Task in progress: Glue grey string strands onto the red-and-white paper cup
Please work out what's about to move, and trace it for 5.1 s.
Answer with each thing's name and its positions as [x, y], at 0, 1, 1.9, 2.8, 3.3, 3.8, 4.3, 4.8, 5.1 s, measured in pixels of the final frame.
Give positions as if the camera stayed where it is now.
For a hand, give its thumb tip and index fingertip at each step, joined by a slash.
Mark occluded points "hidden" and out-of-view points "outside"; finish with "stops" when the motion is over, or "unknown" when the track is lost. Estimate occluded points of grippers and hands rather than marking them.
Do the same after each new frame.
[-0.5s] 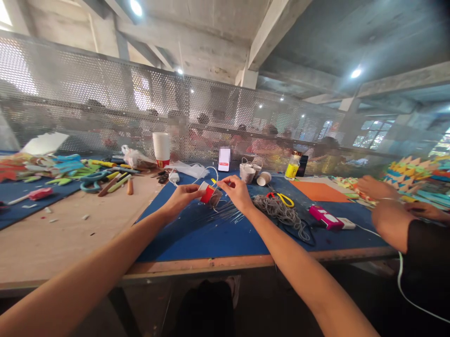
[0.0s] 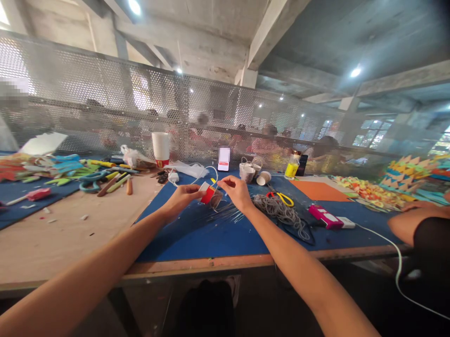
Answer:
red-and-white paper cup with grey string: [210, 195] [210, 196] [210, 195] [211, 198] [212, 197] [202, 180] [198, 178] [206, 188] [205, 189]
left hand: [208, 192]/[208, 196] [209, 193]/[208, 198] [208, 192]/[208, 197] [209, 193]/[209, 197] [208, 192]/[207, 196] [193, 179]/[196, 175] [191, 177]/[191, 175] [202, 185]/[202, 186] [203, 185]/[205, 184]
right hand: [218, 180]/[220, 186] [219, 182]/[221, 187] [220, 182]/[222, 187] [218, 186]/[220, 189] [217, 185]/[220, 191] [235, 167]/[229, 178] [233, 174]/[234, 180] [215, 184]/[212, 184] [212, 190]/[211, 181]

